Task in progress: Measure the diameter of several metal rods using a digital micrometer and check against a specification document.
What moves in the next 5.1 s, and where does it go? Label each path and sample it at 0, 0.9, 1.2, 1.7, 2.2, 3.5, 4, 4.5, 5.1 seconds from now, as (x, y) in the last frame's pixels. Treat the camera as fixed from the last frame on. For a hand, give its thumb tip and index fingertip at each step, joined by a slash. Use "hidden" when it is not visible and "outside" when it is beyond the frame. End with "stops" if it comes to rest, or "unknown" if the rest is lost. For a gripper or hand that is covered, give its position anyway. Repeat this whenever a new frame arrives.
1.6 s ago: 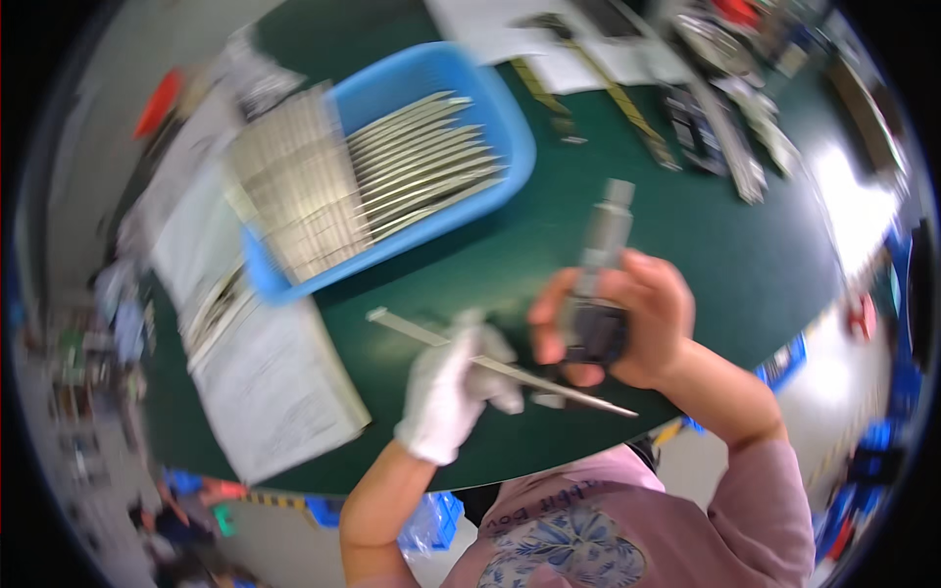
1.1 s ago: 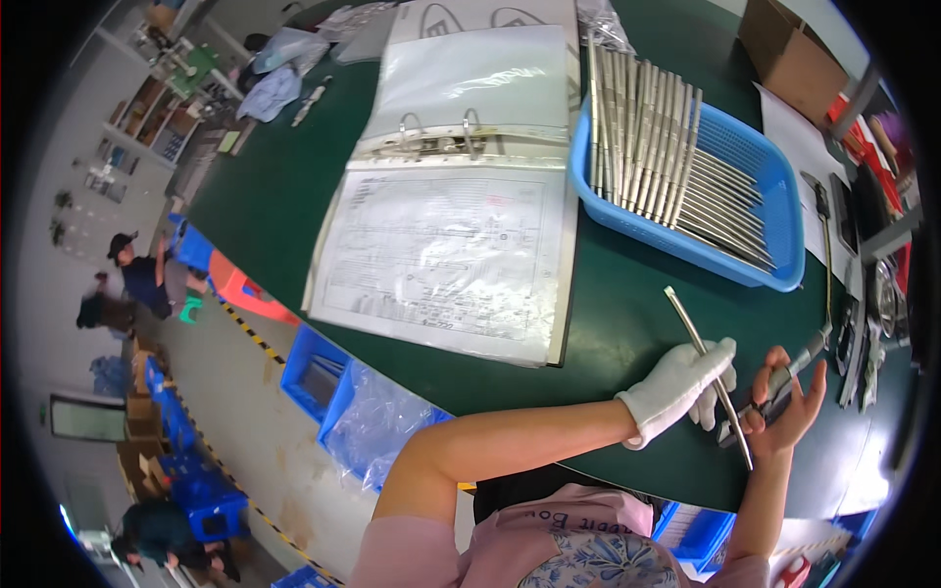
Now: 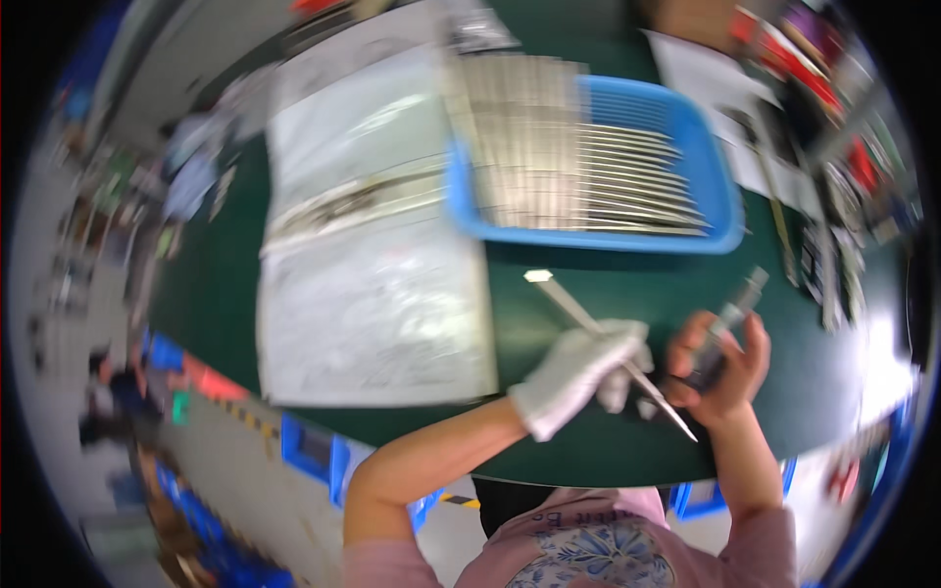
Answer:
steel rod: (617, 353) (627, 344) (629, 348) (627, 346) stops
left hand: (631, 334)/(640, 365) (637, 304)/(649, 358) (637, 311)/(647, 361) (640, 315)/(653, 358) stops
right hand: (760, 311)/(700, 339) (758, 297)/(714, 324) (756, 302)/(712, 329) (762, 301)/(712, 327) (763, 299)/(714, 323) stops

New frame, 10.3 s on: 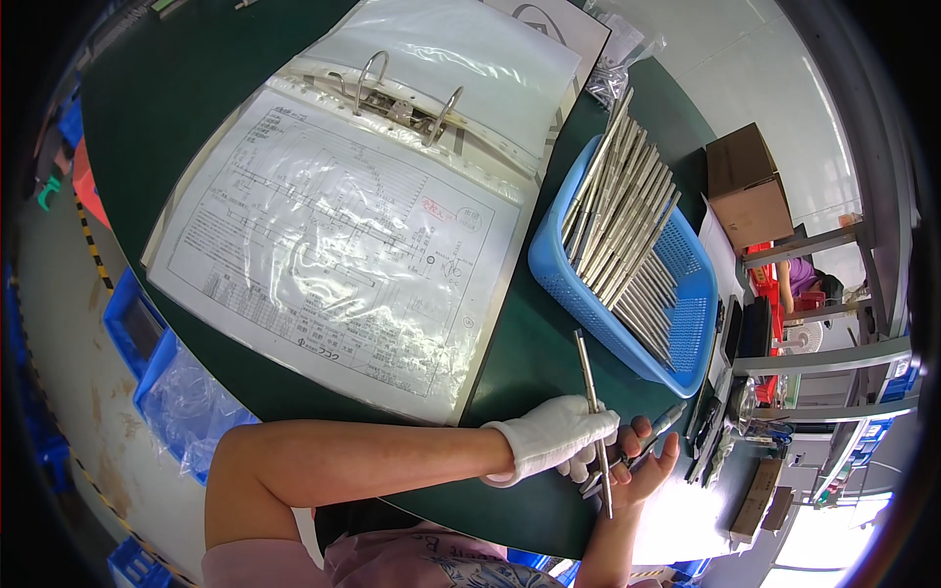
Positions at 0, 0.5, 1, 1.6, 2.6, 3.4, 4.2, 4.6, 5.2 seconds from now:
digital micrometer: (635, 454) (635, 454) (641, 443) (666, 458) (663, 461) stops
steel rod: (597, 425) (597, 424) (575, 426) (605, 452) (602, 464) (599, 469) (596, 473) (598, 478) (593, 482)
left hand: (619, 416)/(609, 443) (617, 416)/(609, 444) (593, 411)/(584, 440) (620, 415)/(606, 453) (617, 431)/(600, 462) (613, 415)/(601, 459) (610, 408)/(600, 455) (612, 416)/(600, 464) (607, 407)/(597, 457)

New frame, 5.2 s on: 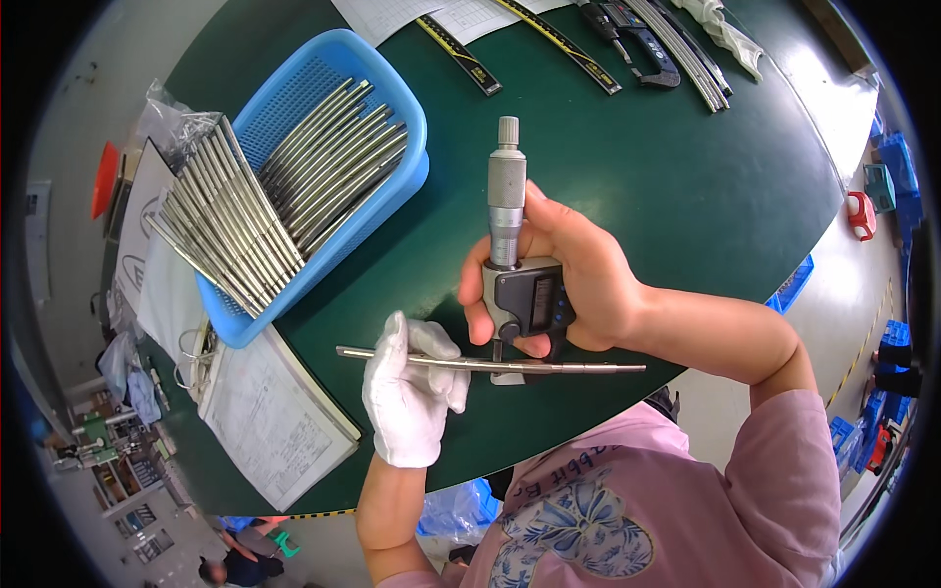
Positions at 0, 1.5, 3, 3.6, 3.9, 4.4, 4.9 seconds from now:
digital micrometer: (510, 272) (509, 274) (509, 276) (518, 253) (512, 248) (504, 252) (503, 254)
steel rod: (491, 366) (514, 368) (533, 371) (451, 404) (120, 340) (266, 175) (278, 173)
left hand: (381, 321)/(441, 358) (391, 323)/(454, 361) (410, 331)/(470, 358) (315, 350)/(370, 394) (51, 339)/(93, 335) (239, 87)/(250, 129) (258, 186)/(254, 192)
right hand: (531, 176)/(469, 298) (533, 181)/(473, 302) (524, 185)/(472, 306) (537, 163)/(474, 262) (537, 161)/(477, 252) (524, 169)/(470, 258) (520, 171)/(467, 262)

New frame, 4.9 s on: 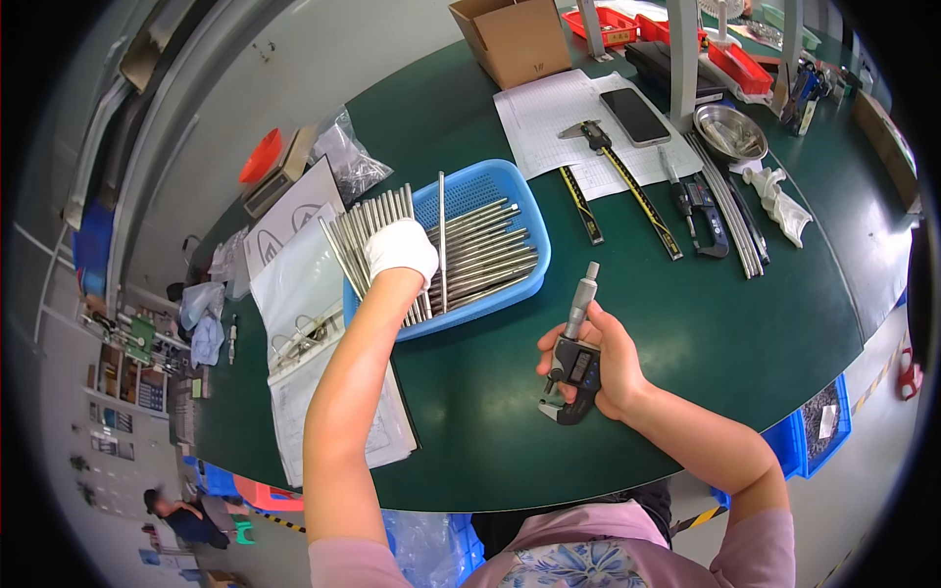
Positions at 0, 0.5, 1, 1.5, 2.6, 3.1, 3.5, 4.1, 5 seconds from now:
steel rod: (418, 253) (380, 305) (508, 392) (516, 396) (526, 404) (528, 407) (528, 407) (537, 412) (544, 416)
left hand: (419, 245)/(412, 247) (352, 279)/(374, 296) (486, 368)/(510, 391) (496, 372)/(518, 396) (498, 375)/(521, 400) (488, 371)/(518, 398) (471, 360)/(497, 391) (481, 368)/(509, 396) (490, 371)/(512, 401)
right hand: (597, 300)/(548, 348) (607, 296)/(553, 343) (620, 295)/(556, 350) (612, 300)/(554, 360) (607, 305)/(549, 364) stops

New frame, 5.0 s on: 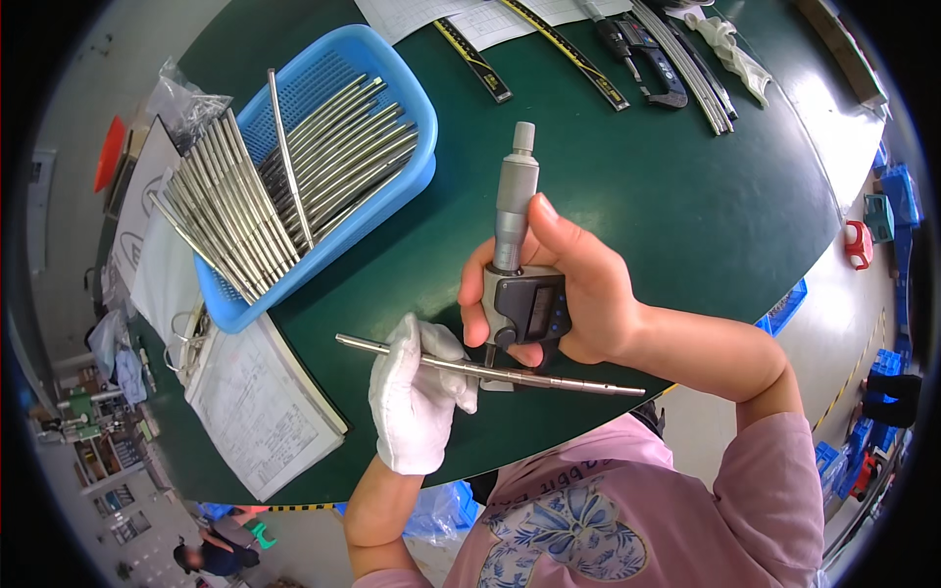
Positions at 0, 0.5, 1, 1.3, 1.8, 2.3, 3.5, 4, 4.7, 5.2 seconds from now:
digital micrometer: (512, 278) (514, 278) (512, 281) (512, 279) (512, 282) (515, 262) (505, 257) stops
steel rod: (287, 162) (287, 162) (287, 162) (287, 162) (287, 162) (287, 162) (287, 162) (345, 101) stops
steel rod: (488, 372) (492, 371) (504, 374) (507, 373) (518, 376) (485, 383) (281, 163) (338, 108) stops
steel rod: (260, 187) (260, 187) (260, 187) (260, 187) (260, 187) (260, 187) (260, 187) (260, 187) (261, 184) (227, 318)
left hand: (393, 321)/(436, 354) (393, 325)/(446, 355) (385, 324)/(436, 358) (392, 321)/(438, 359) (403, 333)/(456, 363) (349, 325)/(401, 372) (282, 132)/(271, 141) (345, 78)/(320, 94) (269, 185)/(263, 189) (185, 282)/(232, 317)
right hand: (540, 190)/(476, 304) (541, 189)/(473, 305) (545, 191)/(476, 305) (539, 193)/(479, 308) (544, 191)/(469, 307) (545, 175)/(473, 273) (520, 185)/(467, 259) (516, 196)/(474, 255) (511, 199)/(465, 254) (532, 177)/(470, 256)

